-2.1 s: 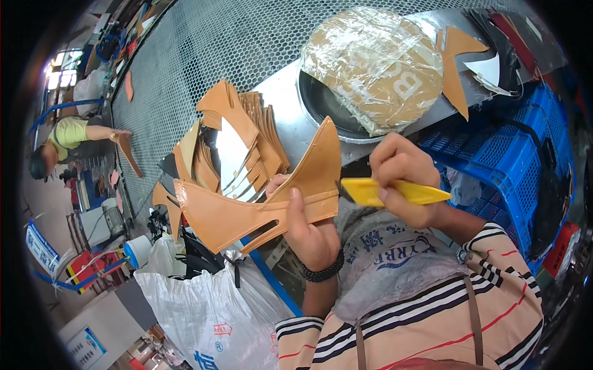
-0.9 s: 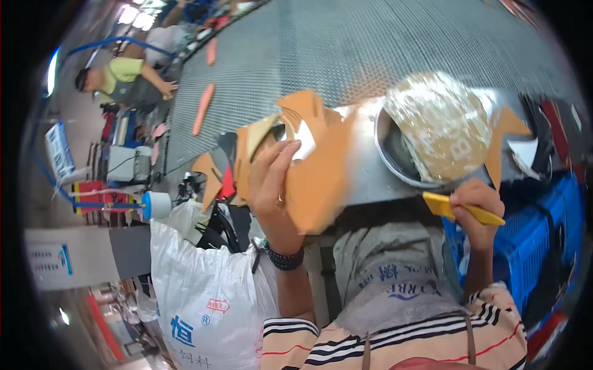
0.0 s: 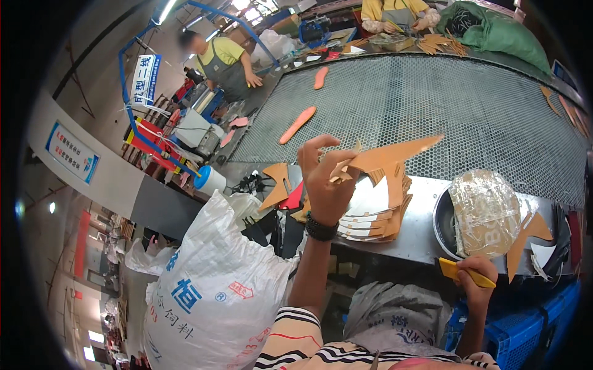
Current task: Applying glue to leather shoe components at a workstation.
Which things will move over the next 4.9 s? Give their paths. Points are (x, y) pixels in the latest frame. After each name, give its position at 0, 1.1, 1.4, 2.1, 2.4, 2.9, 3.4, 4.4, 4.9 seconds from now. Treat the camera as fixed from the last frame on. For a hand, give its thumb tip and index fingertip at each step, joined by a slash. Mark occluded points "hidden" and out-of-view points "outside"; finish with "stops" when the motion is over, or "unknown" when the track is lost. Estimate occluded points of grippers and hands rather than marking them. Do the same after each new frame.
yellow glue brush: (466, 273) (467, 247) (480, 261) (480, 273) (453, 278) (472, 263) (470, 244) (455, 238) (452, 234)
tan leather shoe upper panel: (380, 159) (286, 133) stops
tan leather shoe upper panel with beige tip: (325, 182) (325, 182) (325, 182) (308, 180) (351, 205) (410, 277) (384, 249) (405, 239) (406, 239)
left hand: (353, 161)/(350, 154) (287, 124)/(291, 125) (317, 152)/(311, 157) (290, 155)/(294, 161) (304, 199)/(315, 195) (386, 266)/(417, 283) (408, 268)/(402, 263) (423, 249)/(419, 248) (424, 249)/(421, 248)
right hand: (460, 273)/(461, 266) (463, 248)/(464, 242) (475, 259)/(478, 254) (476, 271)/(473, 265) (448, 267)/(433, 256) (451, 259)/(443, 263) (462, 244)/(462, 236) (452, 238)/(454, 232) (446, 235)/(449, 228)

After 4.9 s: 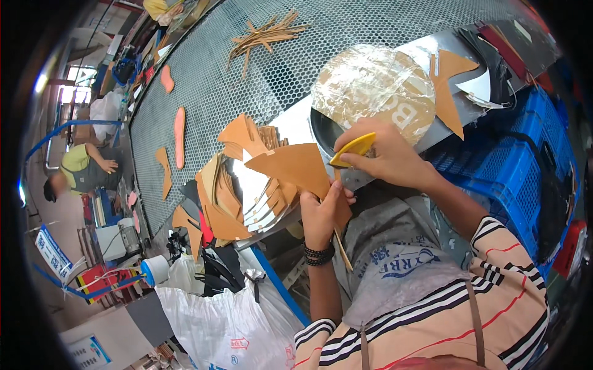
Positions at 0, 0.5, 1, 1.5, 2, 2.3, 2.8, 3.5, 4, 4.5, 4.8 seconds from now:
yellow glue brush: (353, 150) (388, 109) stops
tan leather shoe upper panel with beige tip: (317, 183) (296, 200) (311, 213) (309, 213) (308, 214) (285, 217) (293, 224) (296, 224) (299, 211) (318, 215) (312, 215)
bundle of thin tan leather strips: (266, 36) (266, 36) (275, 24) (273, 48) (285, 28) (298, 36) outside (494, 67) stops
tan leather shoe upper panel with white backing: (444, 81) (444, 81) (444, 81) (444, 81) (444, 81) (444, 81) (444, 81) (444, 81) (450, 68) (487, 61) (483, 70)
left hand: (340, 181)/(336, 182) (320, 198)/(317, 195) (330, 214)/(327, 213) (327, 212)/(325, 212) (330, 220)/(328, 216) (324, 223)/(323, 219) (335, 228)/(329, 222) (342, 228)/(334, 220) (348, 220)/(340, 212) (357, 224)/(349, 218) (350, 224)/(345, 220)
right hand: (346, 157)/(344, 147) (385, 104)/(386, 73) (283, 32)/(293, 16) (277, 61)/(268, 56) (271, 38)/(273, 31) (287, 43)/(286, 40) outside (469, 70)/(464, 46) (443, 104)/(443, 90) (522, 92)/(520, 79) (501, 95)/(499, 83)

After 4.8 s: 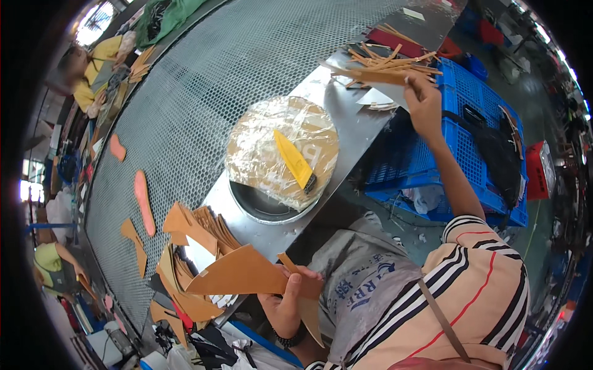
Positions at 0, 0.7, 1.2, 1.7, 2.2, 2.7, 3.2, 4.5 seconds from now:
yellow glue brush: (295, 161) (294, 161) (302, 135) (283, 195) (279, 203) (278, 197) (278, 197) (281, 238)
tan leather shoe upper panel with beige tip: (267, 277) (265, 261) (256, 271) (250, 258) (249, 244) (259, 259) (347, 315) (300, 290)
tan leather shoe upper panel with white backing: (372, 78) (330, 120) stops
left hand: (296, 276)/(290, 273) (291, 264)/(287, 259) (271, 266)/(274, 262) (276, 255)/(275, 253) (273, 243)/(272, 243) (284, 248)/(272, 245) (328, 331)/(326, 314) (304, 282)/(306, 265)
right hand: (400, 91)/(394, 80) (310, 148)/(290, 151) (325, 142)/(311, 134) (288, 181)/(279, 184) (280, 201)/(276, 196) (279, 191)/(276, 186) (273, 194)/(273, 189) (288, 252)/(279, 247)

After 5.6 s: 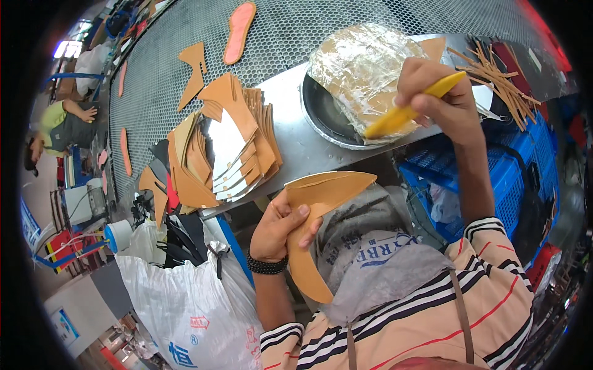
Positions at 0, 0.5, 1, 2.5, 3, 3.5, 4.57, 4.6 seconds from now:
yellow glue brush: (412, 107) (372, 133) (398, 139) (357, 128) (352, 174) (352, 180) (376, 137) (379, 133)
tan leather shoe upper panel with beige tip: (306, 211) (304, 196) (299, 197) (263, 226) (245, 205) stops
left hand: (310, 205)/(316, 185) (307, 187)/(316, 171) (300, 191)/(309, 173) (309, 226)/(303, 208) (279, 192)/(264, 171) (278, 186)/(264, 166) (285, 195)/(276, 177) (286, 196)/(276, 178)
right hand: (412, 113)/(401, 108) (372, 133)/(362, 128) (395, 137)/(393, 131) (353, 130)/(353, 121) (349, 182)/(346, 170) (346, 193)/(345, 183) (373, 146)/(371, 138) (375, 138)/(373, 131)

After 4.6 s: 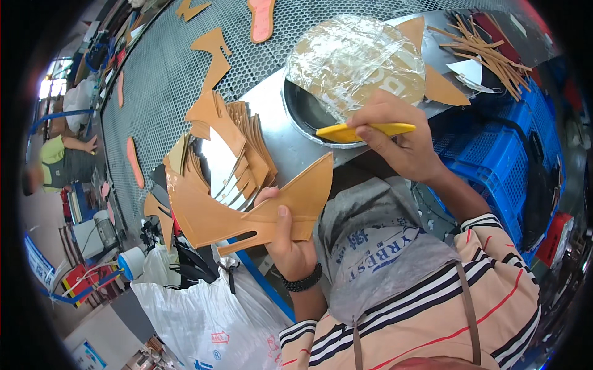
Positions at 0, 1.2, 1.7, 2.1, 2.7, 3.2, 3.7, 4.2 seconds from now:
yellow glue brush: (364, 131) (400, 126) (373, 116) (414, 144) (488, 61) (481, 58) (506, 45) (502, 84)
tan leather shoe upper panel with beige tip: (252, 220) (196, 166) (137, 152) (136, 156) (128, 177) stops
small bunch of tan leather straps: hidden hidden hidden hidden hidden hidden (487, 37) (474, 104)
left hand: (283, 207)/(270, 191) (205, 165)/(196, 154) (125, 160)/(128, 153) (116, 131)/(122, 126) unknown
right hand: (361, 137)/(357, 130) (405, 113)/(406, 113) (379, 104)/(376, 102) (412, 130)/(404, 133) (490, 68)/(488, 52) (485, 61)/(481, 53) (500, 51)/(500, 47) (478, 103)/(474, 85)

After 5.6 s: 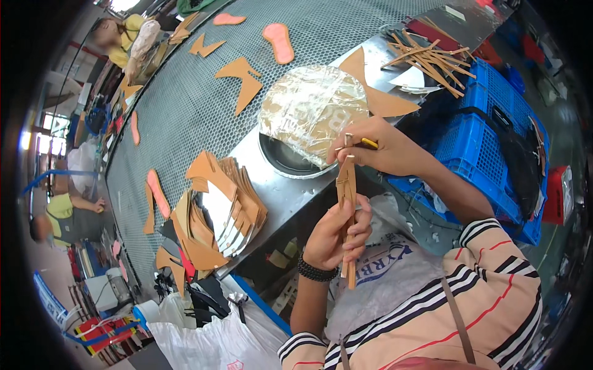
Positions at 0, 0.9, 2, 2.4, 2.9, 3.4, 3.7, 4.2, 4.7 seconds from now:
yellow glue brush: (368, 142) (330, 182) (304, 158) (297, 155) (305, 154) (312, 154) (305, 161) (301, 160) (294, 158)
small bunch of tan leather straps: (348, 208) (323, 220) (315, 227) (315, 229) (313, 231) (309, 231) (254, 221) (234, 207) (233, 207)
left hand: (344, 198)/(369, 206) (318, 194)/(346, 203) (309, 206)/(314, 218) (309, 207)/(315, 218) (307, 208)/(313, 220) (300, 214)/(307, 219) (242, 216)/(236, 203) (225, 200)/(209, 199) (229, 200)/(214, 201)
right hand: (340, 156)/(342, 156) (313, 192)/(325, 195) (301, 165)/(299, 158) (293, 167)/(292, 160) (302, 163)/(299, 157) (307, 161)/(305, 155) (302, 166)/(299, 161) (296, 160)/(294, 154) (288, 158)/(285, 153)

